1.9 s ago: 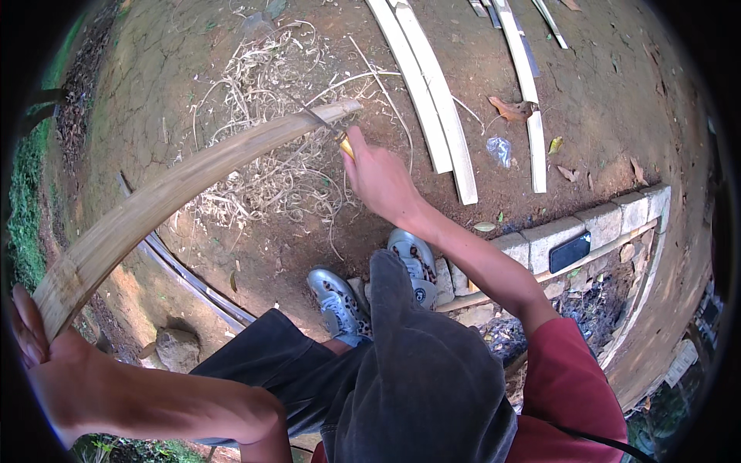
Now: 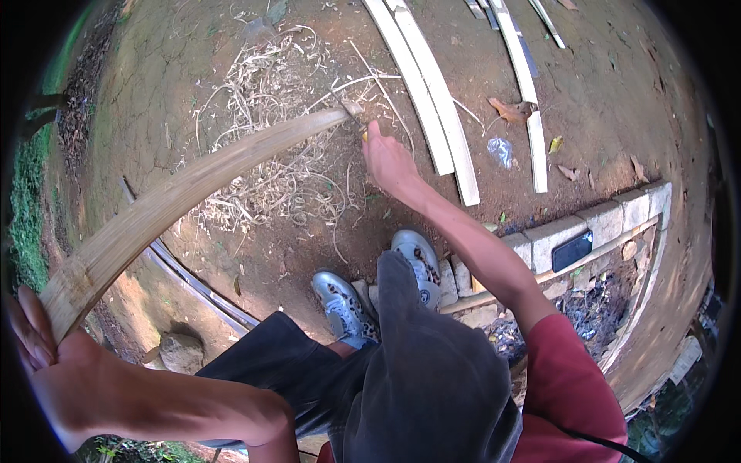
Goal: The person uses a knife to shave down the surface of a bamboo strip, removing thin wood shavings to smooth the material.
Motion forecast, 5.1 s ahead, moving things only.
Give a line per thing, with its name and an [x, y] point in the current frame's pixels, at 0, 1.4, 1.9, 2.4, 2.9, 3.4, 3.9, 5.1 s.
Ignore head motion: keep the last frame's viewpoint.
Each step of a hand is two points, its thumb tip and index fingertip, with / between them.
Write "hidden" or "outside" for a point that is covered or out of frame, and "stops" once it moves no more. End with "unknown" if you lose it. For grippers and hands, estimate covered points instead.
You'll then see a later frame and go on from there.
long tan bamboo strip: [176, 194] [175, 196] [178, 194] [182, 192] [153, 214] [142, 263] [152, 258] [156, 264]
yellow-handled knife: [358, 123] [346, 129] [343, 119] [351, 120] [367, 114] [373, 135] [346, 154] [349, 151]
right hand: [367, 137]/[375, 132] [359, 150]/[367, 146] [351, 148]/[356, 142] [356, 143]/[355, 147] [376, 133]/[377, 132] [382, 159]/[389, 151] [360, 173]/[367, 169] [358, 173]/[367, 170]

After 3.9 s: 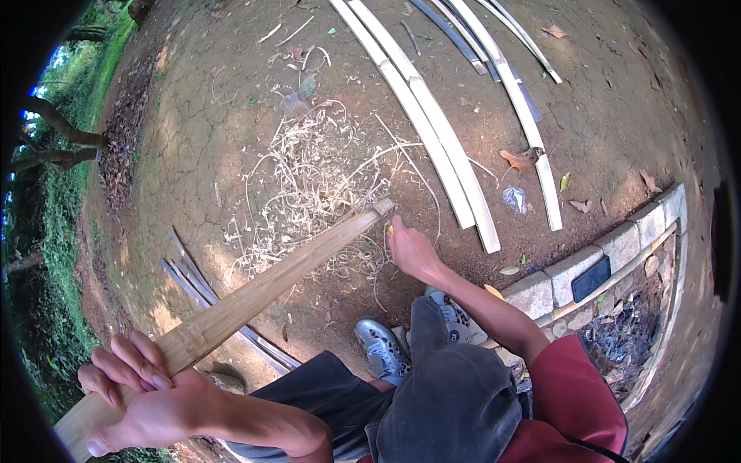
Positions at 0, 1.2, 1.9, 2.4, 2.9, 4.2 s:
left hand: [98, 459]/[114, 384] [105, 460]/[124, 389] outside/[131, 402] outside/[124, 394] unknown

